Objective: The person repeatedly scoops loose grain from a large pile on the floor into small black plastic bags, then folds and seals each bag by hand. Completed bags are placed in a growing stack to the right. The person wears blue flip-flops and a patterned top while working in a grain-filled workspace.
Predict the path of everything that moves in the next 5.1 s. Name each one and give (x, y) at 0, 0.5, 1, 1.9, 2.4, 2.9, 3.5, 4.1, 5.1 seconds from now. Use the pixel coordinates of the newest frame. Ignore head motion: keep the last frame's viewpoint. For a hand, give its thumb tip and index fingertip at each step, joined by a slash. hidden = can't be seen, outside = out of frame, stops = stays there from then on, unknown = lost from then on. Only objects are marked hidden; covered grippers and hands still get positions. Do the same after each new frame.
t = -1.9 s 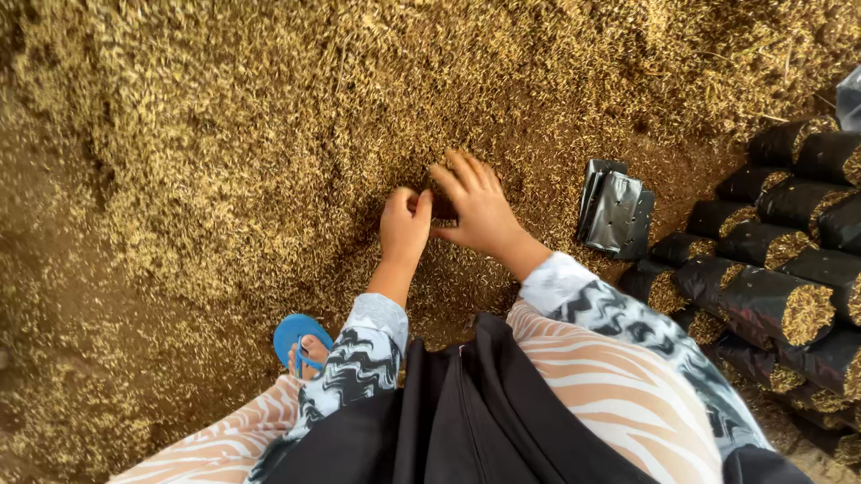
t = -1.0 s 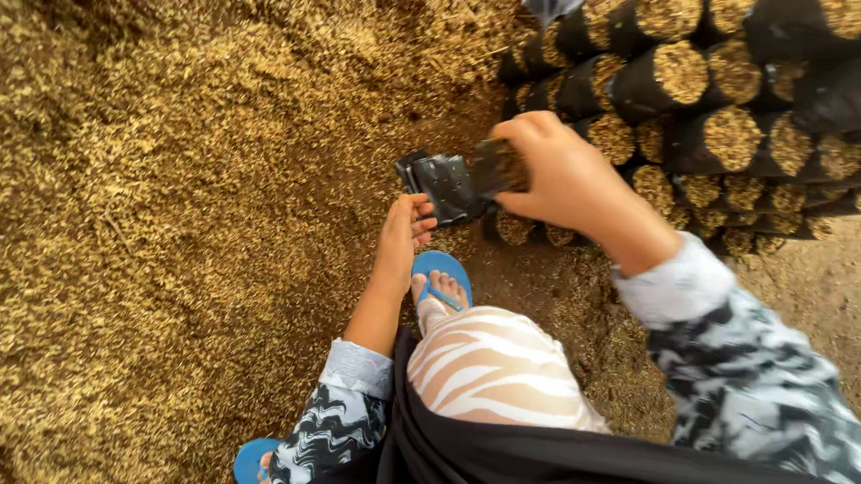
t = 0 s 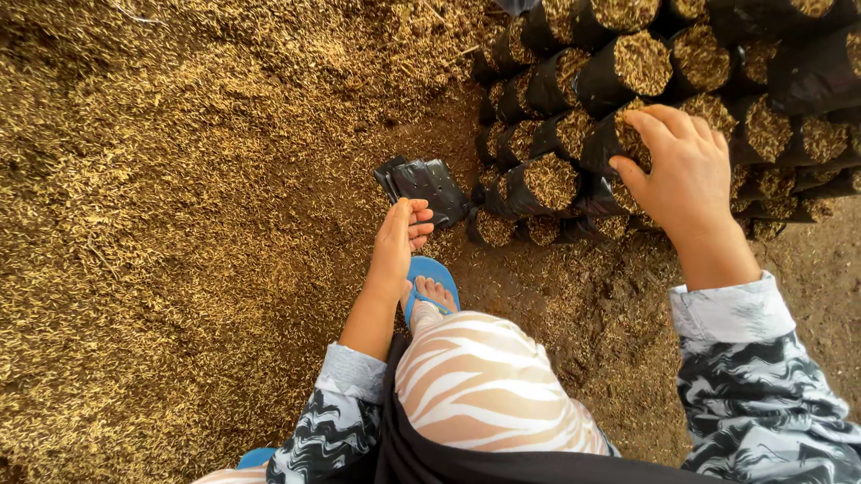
grain-filled black plastic bag: (623, 141) (657, 160) stops
small black plastic bag: hidden hidden (429, 169) (396, 203) (386, 203) (383, 204) (418, 180) (398, 176) (346, 218)
flat black plastic bag: hidden hidden (422, 173) (386, 208) (374, 208) (370, 209) (367, 196) (381, 188) (290, 239)
left hand: (402, 203)/(425, 204) (376, 213)/(398, 213) (359, 222)/(380, 221) (391, 209)/(387, 204) (375, 207)/(376, 204) (371, 209)/(370, 207) (375, 205)/(376, 215) (411, 201)/(388, 179) (293, 239)/(304, 243)
right hand: (615, 163)/(635, 117) (448, 154)/(440, 139) (420, 193)/(432, 184) (399, 199)/(398, 199) (386, 209)/(390, 204) (387, 194)/(387, 196) (426, 167)/(424, 169) (403, 177)/(409, 167) (346, 203)/(344, 196)

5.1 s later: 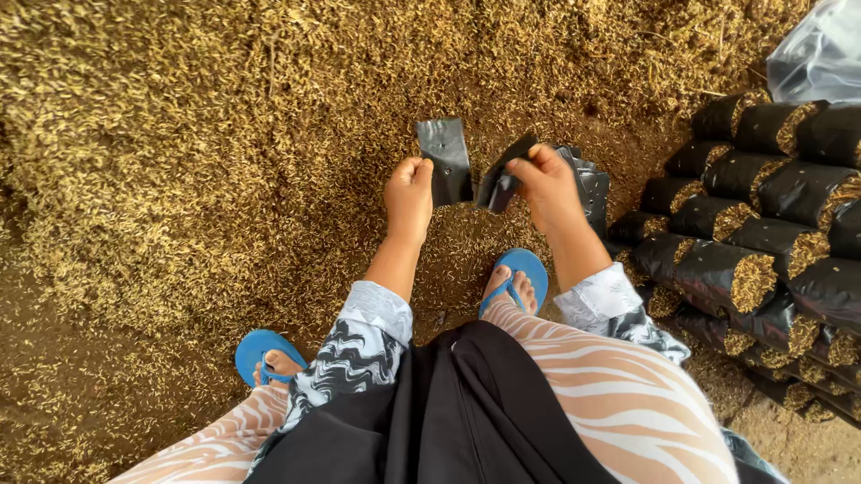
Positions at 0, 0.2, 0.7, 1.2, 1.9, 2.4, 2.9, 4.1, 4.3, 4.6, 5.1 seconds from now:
small black plastic bag: (506, 173) (591, 135) (566, 163) (496, 167) (463, 159) (454, 161) (459, 177) (443, 164) (440, 176) (448, 167) (474, 172)
flat black plastic bag: (445, 161) (502, 183) (569, 190) stops
left hand: (434, 163)/(439, 172) (487, 181)/(488, 184) (560, 180)/(544, 155) (489, 170)/(474, 173) (444, 184)/(437, 187) (427, 184)/(417, 169) (442, 181)/(430, 167) (412, 174)/(414, 176) (408, 173)/(410, 175) (414, 172)/(413, 172) (440, 182)/(442, 168)
right hand: (517, 160)/(520, 152) (589, 133)/(595, 125) (572, 160)/(577, 155) (495, 176)/(492, 173) (473, 163)/(479, 146) (492, 166)/(493, 148) (470, 183)/(488, 142) (473, 193)/(465, 168) (482, 184)/(466, 176) (457, 184)/(472, 169) (494, 147)/(472, 153)

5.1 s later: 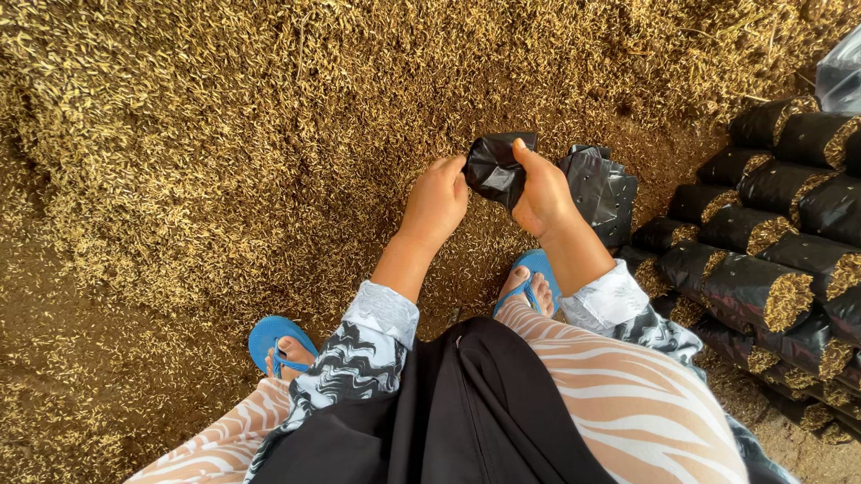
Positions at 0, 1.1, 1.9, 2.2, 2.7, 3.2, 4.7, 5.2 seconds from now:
small black plastic bag: (496, 167) (473, 176) (465, 174) (411, 155) (376, 156) (418, 180) (434, 178) (435, 187)
left hand: (461, 175)/(464, 161) (440, 165)/(434, 158) (469, 196)/(450, 168) (395, 155)/(386, 153) (357, 157)/(346, 166) (401, 177)/(392, 179) (417, 177)/(406, 174) (417, 177)/(409, 179)
right hand: (519, 143)/(495, 147) (490, 170)/(479, 178) (497, 143)/(441, 159) (455, 163)/(438, 153) (403, 184)/(390, 163) (383, 64)/(369, 2) (430, 120)/(417, 112) (543, 54)/(545, 47)

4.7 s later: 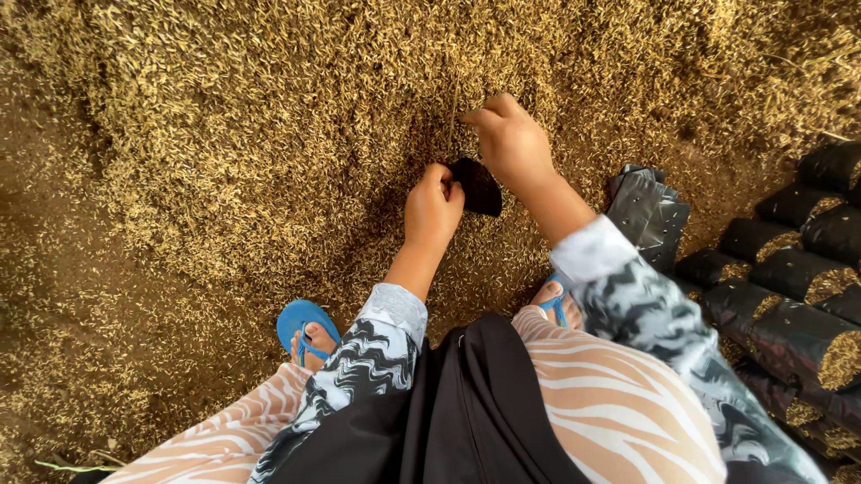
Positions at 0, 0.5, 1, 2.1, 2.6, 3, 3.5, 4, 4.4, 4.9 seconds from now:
left hand: (458, 184)/(447, 180) (458, 184)/(449, 185) (458, 186)/(450, 185) (460, 181)/(454, 181) (457, 188)/(445, 178) (469, 188)/(445, 192) (475, 190)/(473, 192) (475, 185)/(473, 191) (480, 180)/(465, 158) (467, 189)/(457, 182)
right hand: (481, 130)/(468, 120) (603, 75)/(606, 68) (480, 156)/(488, 115) (489, 194)/(508, 177) (493, 160)/(503, 138) (481, 164)/(481, 155) (506, 213)/(484, 178) (505, 206)/(495, 192) (518, 172)/(530, 165) (522, 157)/(528, 150)

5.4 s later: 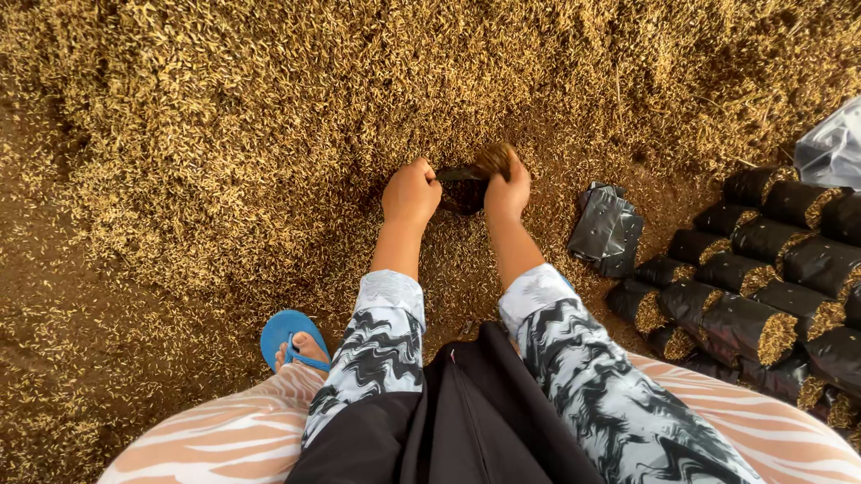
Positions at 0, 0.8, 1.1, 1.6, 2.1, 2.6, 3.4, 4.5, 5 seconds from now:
left hand: (433, 184)/(429, 180) (452, 190)/(426, 186) (456, 204)/(439, 204) (443, 201)/(437, 199) (444, 202)/(435, 203) (425, 177)/(429, 185) (437, 175)/(430, 195) (449, 169)/(444, 174) (444, 183)/(440, 187)
right hand: (501, 178)/(512, 147) (492, 152)/(492, 135) (480, 169)/(481, 158) (467, 218)/(453, 192) (474, 192)/(461, 185) (472, 182)/(497, 155) (514, 136)/(513, 135) (459, 219)/(456, 174) (509, 183)/(506, 167)

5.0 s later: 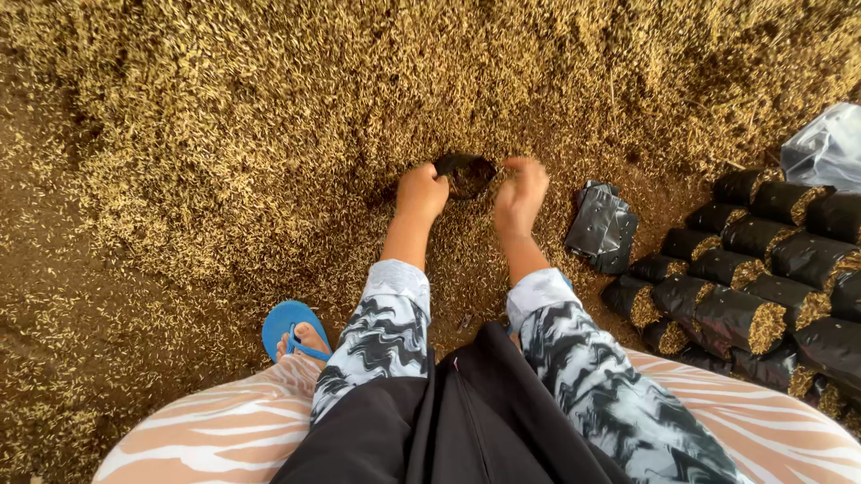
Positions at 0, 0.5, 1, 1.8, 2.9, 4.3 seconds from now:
small black plastic bag: (464, 176) (456, 153) (450, 156) (467, 173) (460, 175) (441, 180)
left hand: (443, 178)/(439, 183) (432, 156)/(431, 165) (428, 161)/(426, 171) (454, 158)/(437, 167) (448, 182)/(436, 187) (441, 198)/(426, 211)
right hand: (506, 178)/(503, 163) (445, 176)/(461, 146) (453, 202)/(460, 191) (491, 156)/(486, 149) (502, 163)/(487, 147) (463, 54)/(471, 11)

